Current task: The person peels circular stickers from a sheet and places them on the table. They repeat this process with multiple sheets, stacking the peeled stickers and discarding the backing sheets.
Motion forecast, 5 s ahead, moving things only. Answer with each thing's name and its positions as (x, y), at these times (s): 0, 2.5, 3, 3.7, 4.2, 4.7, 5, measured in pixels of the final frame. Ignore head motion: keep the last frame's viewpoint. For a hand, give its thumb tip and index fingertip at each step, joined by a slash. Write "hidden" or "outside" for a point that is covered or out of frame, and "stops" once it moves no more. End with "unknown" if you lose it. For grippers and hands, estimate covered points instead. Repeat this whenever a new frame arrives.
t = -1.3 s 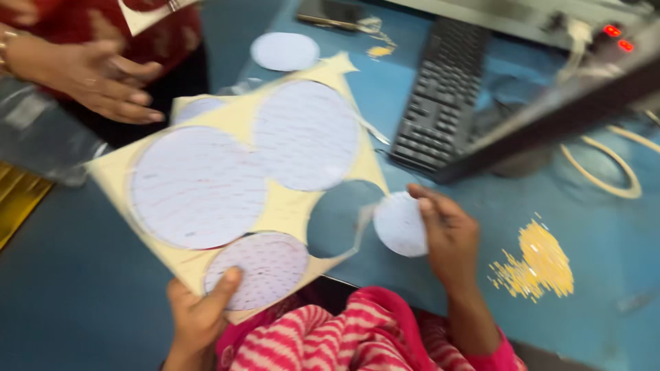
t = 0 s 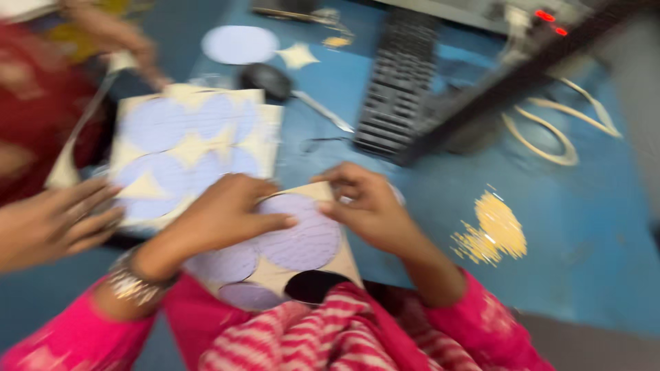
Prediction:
cream backing sheet: (270, 270) (225, 273) (227, 262) (228, 246) (141, 247) (135, 130) (171, 133)
white round disc: (299, 233) (235, 292) (219, 274) (196, 249) (161, 206) (121, 55) (175, 67)
white round disc: (250, 296) hidden hidden hidden hidden (140, 170) (166, 172)
white round disc: (222, 260) hidden hidden (128, 296) (92, 273) (49, 124) (100, 132)
right hand: (321, 209)/(317, 187) (225, 274)/(229, 272) (237, 287)/(230, 293) (257, 230)/(245, 234) (233, 203)/(230, 207) (213, 67)/(217, 74) (249, 79)/(255, 87)

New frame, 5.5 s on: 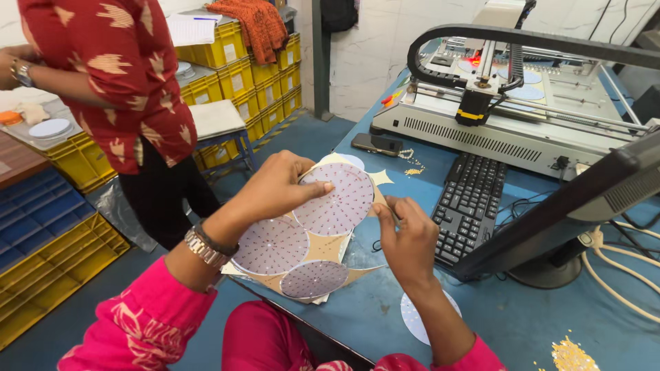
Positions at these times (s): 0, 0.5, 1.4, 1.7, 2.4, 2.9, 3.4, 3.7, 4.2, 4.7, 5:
cream backing sheet: (320, 245) (323, 291) (395, 357) (393, 339) (372, 354) (330, 283) (359, 263) (329, 244) (341, 263) (347, 269) (337, 262)
white round disc: (334, 198) (328, 241) (398, 285) (388, 275) (424, 254) (479, 328) (488, 346) stops
white round disc: (315, 279) (330, 326) outside outside outside (373, 315) (396, 314) (355, 299) (362, 312) (364, 319) (357, 321)
white round disc: (269, 244) (276, 284) (334, 365) (334, 359) outside (282, 323) (296, 299) (262, 269) (265, 303) (263, 299) (266, 277)
left hand: (326, 191)/(319, 190) (317, 230)/(323, 231) (356, 313)/(349, 314) (324, 307)/(332, 318) (289, 327)/(301, 329) (236, 290)/(251, 293) (192, 282)/(263, 248) (328, 321)/(313, 284) (342, 327)/(316, 301) (340, 331)/(319, 302) (334, 332)/(317, 296)
right hand: (379, 208)/(381, 207) (377, 237)/(381, 234) (418, 276)/(408, 274) (408, 270)/(404, 266) (461, 258)/(467, 256) (495, 314)/(501, 292) (443, 277)/(428, 264) (405, 267)/(393, 254) (410, 283)/(408, 279) (413, 295)/(417, 291) (418, 302)/(415, 294)

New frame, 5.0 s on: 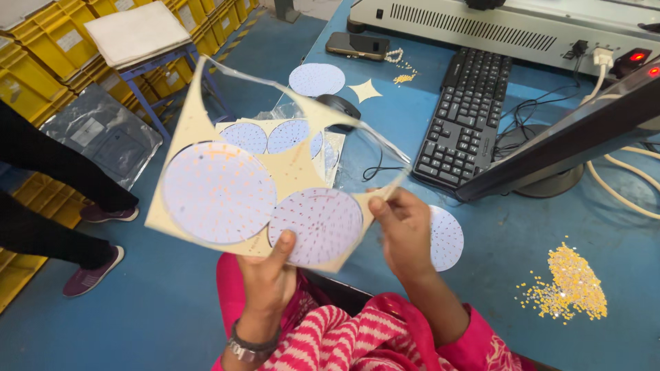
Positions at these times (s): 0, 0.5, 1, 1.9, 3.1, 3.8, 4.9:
cream backing sheet: (292, 173) (326, 183) (313, 188) (276, 208) (226, 182) (265, 180) (247, 166)
white round disc: (316, 226) (331, 228) (320, 236) (276, 245) (270, 256) (305, 240) (335, 225)
white round disc: (219, 193) (248, 205) (253, 186) (214, 203) (200, 195) (263, 186) (272, 150)
star-shaped cream scrap: hidden hidden (338, 184) (297, 201) (332, 174) (376, 109) (349, 112)
left hand: (293, 236)/(275, 207) (310, 242)/(296, 216) (298, 244)/(291, 216) (239, 230)/(224, 214) (220, 230)/(203, 200) (265, 221)/(274, 207) (287, 203)/(293, 220)
right hand: (374, 204)/(373, 197) (377, 193)/(375, 194) (382, 176)/(373, 161) (300, 208)/(309, 206) (347, 167)/(355, 179) (383, 94)/(392, 97) (347, 233)/(353, 218)

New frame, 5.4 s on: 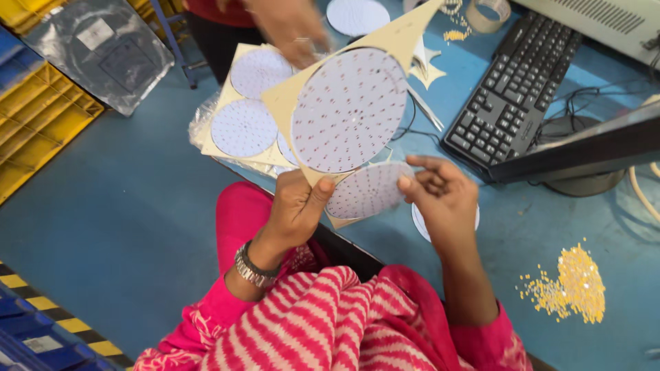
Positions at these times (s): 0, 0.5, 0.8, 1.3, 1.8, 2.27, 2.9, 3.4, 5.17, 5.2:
cream backing sheet: (304, 124) (301, 121) (340, 132) (319, 114) (304, 96) (270, 97) (312, 147) (288, 171) (306, 114) (303, 116)
white round disc: (369, 190) (349, 232) (366, 206) (366, 201) (347, 216) (360, 202) (308, 214) (401, 205) (435, 195) (435, 195)
white round disc: (350, 110) (343, 101) (377, 122) (355, 100) (341, 79) (312, 73) hidden hidden hidden hidden
left hand: (329, 179)/(333, 186) (322, 168)/(327, 178) (338, 181)/(347, 177) (323, 159)/(338, 138) (309, 137)/(331, 133) (295, 149)/(315, 150) (213, 150)/(229, 148) (263, 160)/(279, 170) unknown
right hand: (404, 181)/(409, 165) (362, 257)/(383, 256) (396, 199)/(394, 199) (392, 208)/(401, 212) (378, 230)/(392, 231) (388, 218)/(387, 211) (346, 235)/(351, 223) (429, 212)/(446, 199) (310, 121)/(309, 116) (307, 123)/(305, 118)

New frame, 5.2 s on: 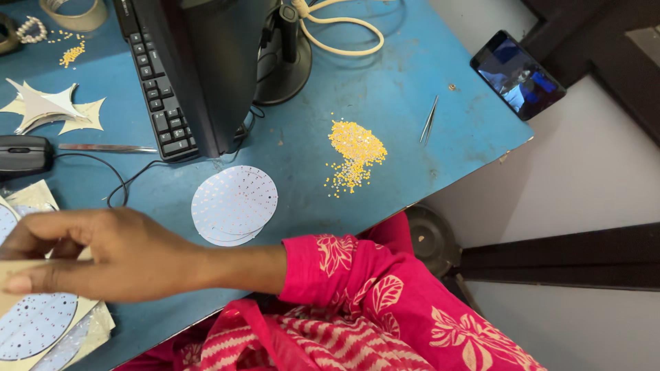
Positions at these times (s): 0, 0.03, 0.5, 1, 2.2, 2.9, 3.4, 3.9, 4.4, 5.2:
cream backing sheet: (26, 278) (26, 282) (27, 277) outside (53, 338) outside outside outside outside outside
white round disc: hidden hidden hidden outside (87, 246) (78, 256) (87, 278) (95, 293) (90, 300) (74, 306)
right hand: (37, 281)/(38, 271) (35, 286)/(37, 276) (20, 303)/(27, 282) (30, 332)/(29, 308) (126, 211)/(141, 204) (119, 204)/(103, 184) (91, 226)/(109, 211) (113, 223)/(126, 214) (102, 233)/(114, 224) (86, 230)/(95, 228)

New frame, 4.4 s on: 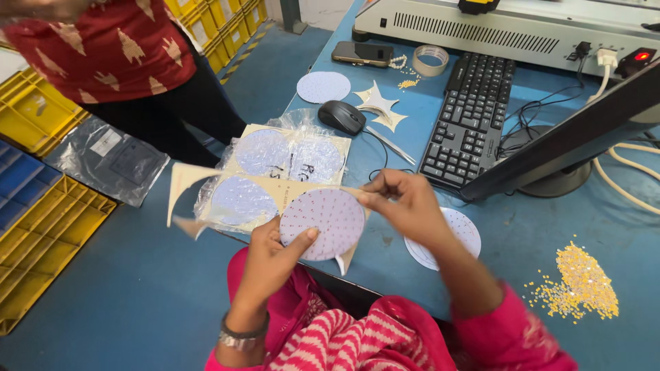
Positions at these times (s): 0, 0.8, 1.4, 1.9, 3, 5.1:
cream backing sheet: (284, 194) (280, 189) (274, 178) (292, 179) (264, 183) (274, 222)
white round disc: (322, 224) (317, 221) (318, 214) (345, 199) (306, 173) (395, 254)
left hand: (314, 233)/(316, 217) (309, 227)/(311, 212) (300, 213)/(308, 205) (332, 215)/(335, 200) (258, 196)/(266, 196) (192, 216)/(181, 203)
right hand: (362, 199)/(368, 199) (356, 191)/(357, 193) (353, 184)/(349, 181) (375, 198)/(375, 184) (329, 154)/(333, 152) (321, 249)/(328, 210)

